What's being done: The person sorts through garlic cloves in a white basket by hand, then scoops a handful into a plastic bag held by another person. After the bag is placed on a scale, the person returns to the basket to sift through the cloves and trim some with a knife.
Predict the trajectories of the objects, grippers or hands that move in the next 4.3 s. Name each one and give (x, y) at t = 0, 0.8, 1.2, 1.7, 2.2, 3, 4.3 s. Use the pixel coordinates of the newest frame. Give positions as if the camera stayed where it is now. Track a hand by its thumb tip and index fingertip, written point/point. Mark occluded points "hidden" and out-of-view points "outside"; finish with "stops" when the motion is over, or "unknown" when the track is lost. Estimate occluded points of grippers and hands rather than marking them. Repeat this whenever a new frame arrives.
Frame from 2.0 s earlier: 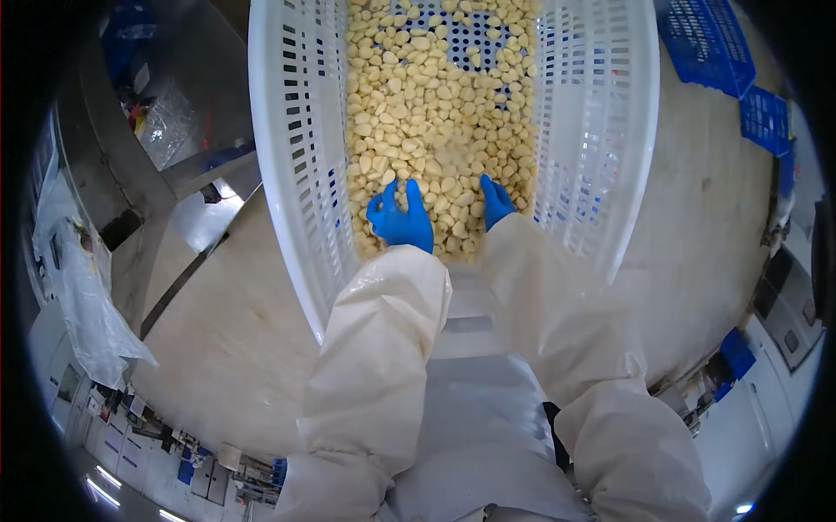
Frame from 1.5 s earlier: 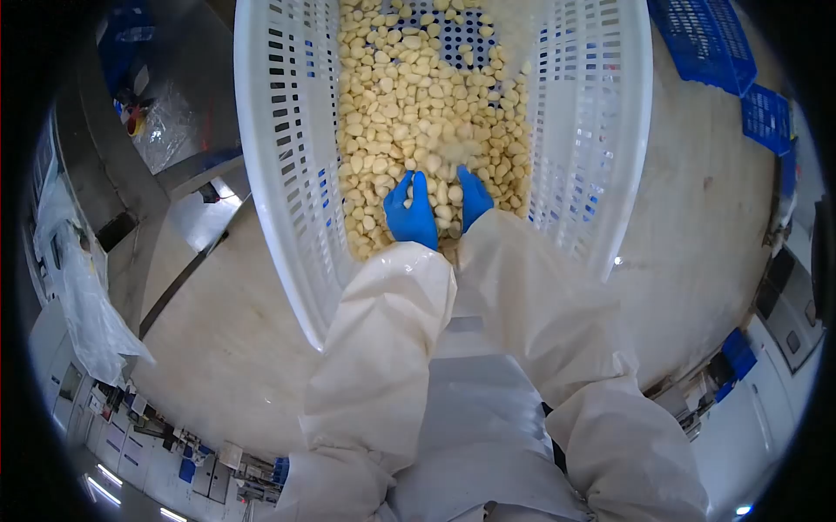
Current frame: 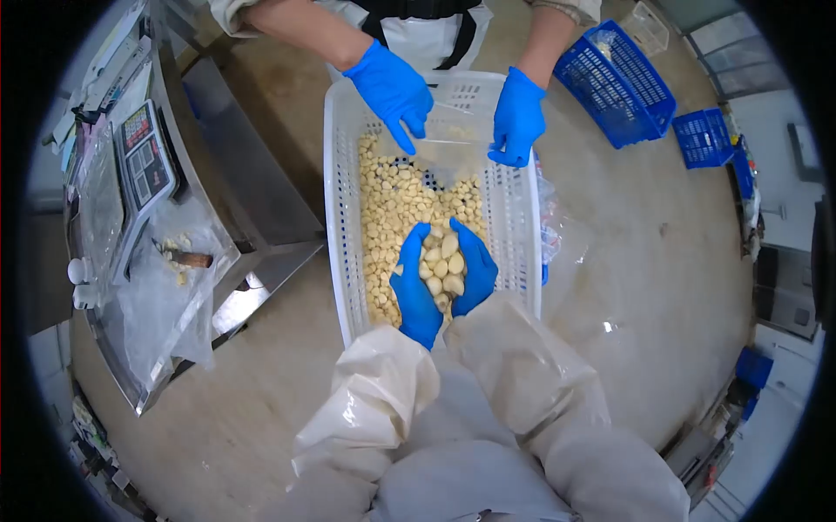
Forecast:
large handful of garlic cloves: (443, 265) (464, 213) (456, 218) (448, 216) hidden hidden hidden
small handful of garlic cloves: hidden hidden hidden hidden hidden (419, 251) (447, 227)
left hand: (413, 240)/(431, 226) (421, 182)/(442, 166) (407, 192)/(431, 190) (433, 197)/(435, 182) (404, 187)/(417, 173) (411, 244)/(402, 243) (426, 211)/(429, 192)
right hand: (454, 246)/(454, 227) (478, 188)/(473, 161) (474, 193)/(467, 174) (465, 198)/(458, 172) (462, 166)/(452, 149) (422, 240)/(425, 240) (446, 202)/(444, 183)

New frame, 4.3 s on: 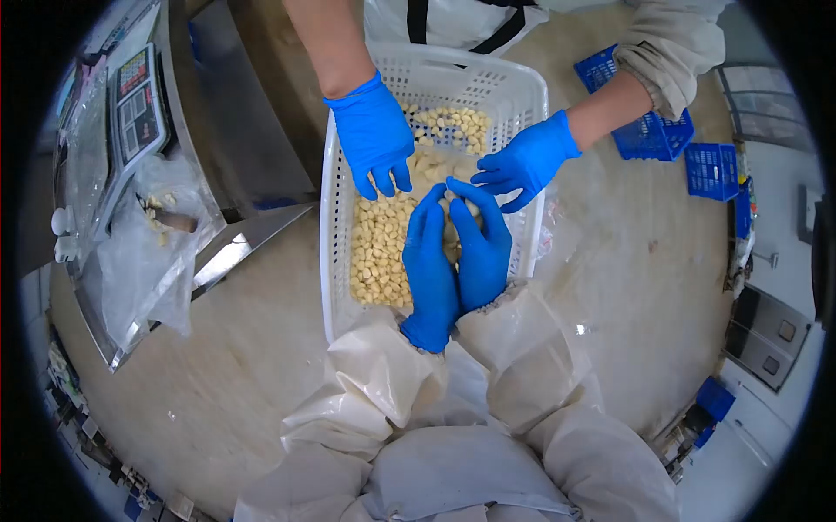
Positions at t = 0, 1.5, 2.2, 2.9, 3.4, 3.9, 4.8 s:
white plastic basket: (431, 202) (424, 215) (418, 205) (412, 194) (412, 189) (413, 190) (411, 181)
left hand: (434, 211)/(439, 188) (338, 260)/(326, 261) (336, 259)/(327, 263) stops
right hand: (458, 207)/(459, 184) (451, 291)/(451, 286) (447, 217)/(464, 200) (396, 179)/(407, 159) (360, 158)/(363, 138) (389, 225)/(389, 209) (448, 118)/(461, 113)

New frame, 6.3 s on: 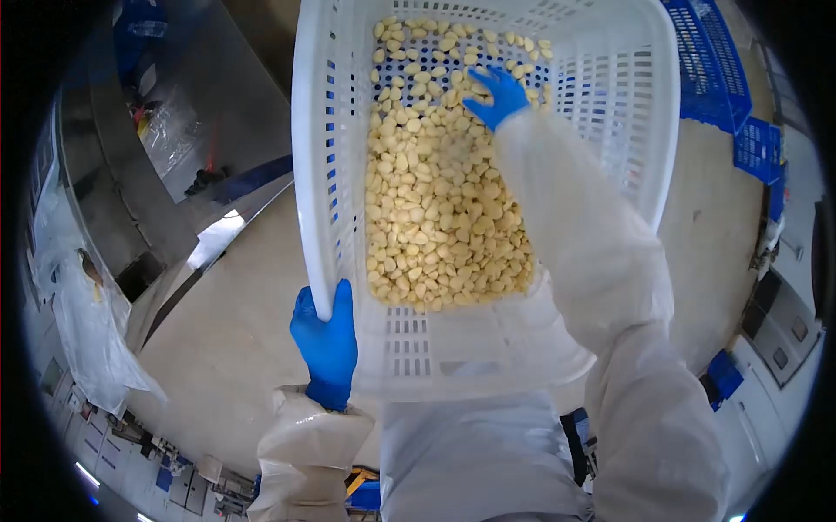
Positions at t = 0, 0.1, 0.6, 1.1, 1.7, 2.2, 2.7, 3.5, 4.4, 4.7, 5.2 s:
white plastic basket: (464, 163) (462, 163) (466, 166) (467, 166) (460, 177) (456, 193) (466, 179) (461, 150) (440, 135) (441, 141) (449, 143)
peeled garlic clove: hidden hidden hidden hidden hidden hidden hidden hidden hidden (407, 55) (435, 204)
left hand: (342, 287)/(336, 295) (343, 286)/(337, 295) (342, 286)/(337, 295) (342, 286)/(336, 288) (342, 286)/(336, 290) (343, 286)/(335, 288) (342, 286)/(333, 286) (342, 288)/(336, 297) (345, 291)/(337, 295) (346, 294)/(335, 290) (348, 316)/(316, 283)
right hand: (464, 106)/(472, 72) (463, 96)/(470, 61) (445, 231)/(444, 200) (412, 223)/(405, 198) (487, 146)/(502, 120) (468, 250)/(473, 216) (476, 234)/(480, 195) (510, 61)/(539, 51) (404, 35)/(409, 24) (398, 61)/(403, 43) (433, 232)/(433, 182)

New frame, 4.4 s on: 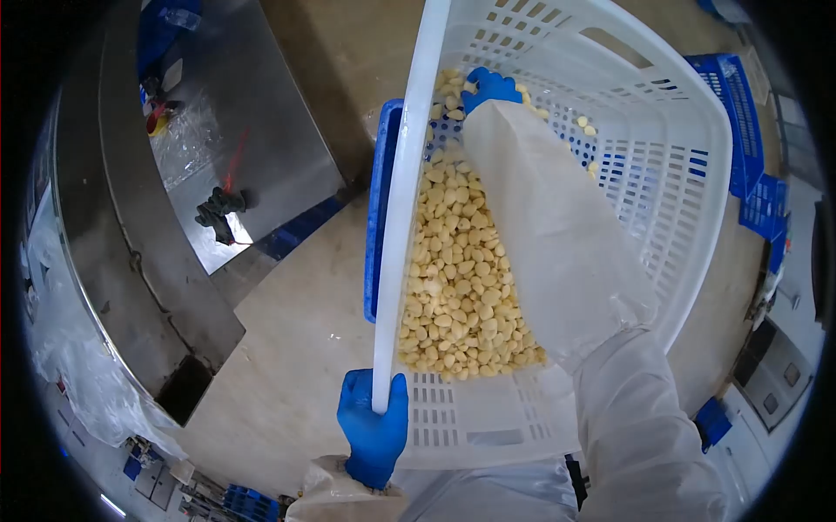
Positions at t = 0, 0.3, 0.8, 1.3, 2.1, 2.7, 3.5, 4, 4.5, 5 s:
white plastic basket: (503, 224) (502, 230) (529, 255) stops
wooden-handled knife: (99, 323) (99, 323) (99, 323) (99, 323) (85, 308) (85, 384) (85, 347) (106, 354) (96, 398) (107, 404)
peeled garlic clove: hidden (468, 118) (534, 346) outside (69, 407) (65, 351) (62, 368) (68, 378) (74, 388) (80, 397)
peeled garlic clove: hidden hidden hidden hidden hidden hidden hidden (102, 348) (64, 379) (63, 373)
left hand: (398, 381)/(389, 382) (398, 382)/(386, 376) (426, 428)/(398, 400) outside (73, 423)/(65, 393) (68, 366)/(65, 343) (62, 380)/(61, 358) (108, 362)/(102, 340) (65, 396)/(65, 363) (63, 388)/(60, 354)
right hand: (465, 93)/(471, 80) (459, 123)/(466, 104) (527, 369)/(536, 327) outside (96, 354)/(74, 320) (93, 447)/(73, 397) (80, 409)/(76, 369) (101, 424)/(102, 385) (97, 465)/(92, 431) (110, 471)/(98, 434)

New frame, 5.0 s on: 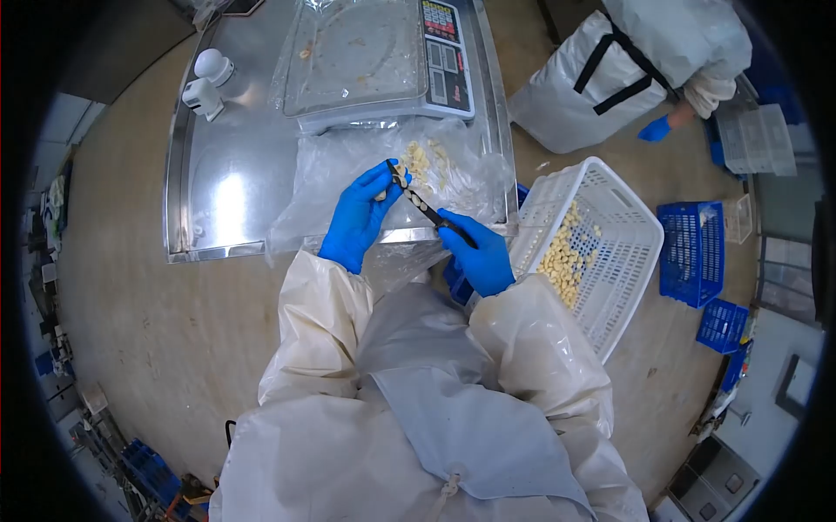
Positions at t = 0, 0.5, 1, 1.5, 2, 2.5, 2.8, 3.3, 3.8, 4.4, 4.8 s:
wooden-handled knife: (430, 213) (420, 210) (429, 180) (431, 173) stops
peeled garlic clove: (380, 194) (370, 203) (366, 208) (479, 274) hidden hidden hidden hidden hidden hidden hidden
peeled garlic clove: (398, 172) (388, 179) (376, 184) (486, 268) hidden hidden hidden hidden hidden hidden hidden
left hand: (385, 176)/(392, 162) (375, 180)/(380, 169) (363, 185)/(373, 173) (491, 258)/(495, 251) (543, 326)/(539, 317) (531, 293)/(530, 273) (529, 283)/(523, 265) (539, 291)/(534, 276) (541, 293)/(535, 279) (538, 290)/(533, 280) (538, 284)/(535, 280)
right hand: (443, 234)/(445, 215) (433, 231)/(438, 210) (440, 201)/(446, 171) (545, 315)/(549, 305) (563, 339)/(566, 333) (557, 314)/(566, 307) (552, 304)/(561, 300) (551, 300)/(556, 295) (549, 298)/(551, 293) (551, 293)/(546, 288) (545, 290)/(532, 285)

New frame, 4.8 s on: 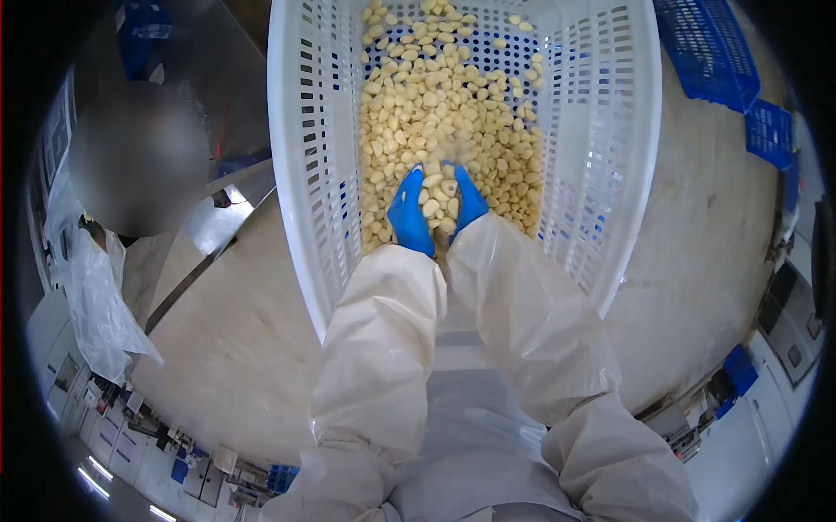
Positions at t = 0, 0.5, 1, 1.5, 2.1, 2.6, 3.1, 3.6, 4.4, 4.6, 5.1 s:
large handful of garlic cloves: (439, 200) (454, 224) (528, 340) (537, 335) (521, 324) hidden hidden hidden hidden hidden hidden
small handful of garlic cloves: hidden hidden hidden hidden hidden hidden (433, 154) (484, 218) (514, 309) (499, 313) (487, 344)
left hand: (417, 176)/(419, 167) (421, 193)/(433, 176) (461, 340)/(501, 254) (390, 277)/(484, 184) (367, 271)/(489, 169) (361, 262)/(377, 219) (422, 148)/(409, 136) (451, 206)/(452, 164) (527, 311)/(504, 223) (521, 331)/(504, 283) (540, 370)/(504, 334)
right hand: (454, 171)/(432, 171) (482, 188)/(474, 166) (623, 299)/(557, 221) (683, 316)/(626, 201) (624, 311)/(603, 153) (538, 229)/(526, 204) (434, 135)/(446, 124) (501, 205)/(507, 164) (568, 269)/(561, 205) (534, 272)/(510, 246) (514, 280)/(479, 297)

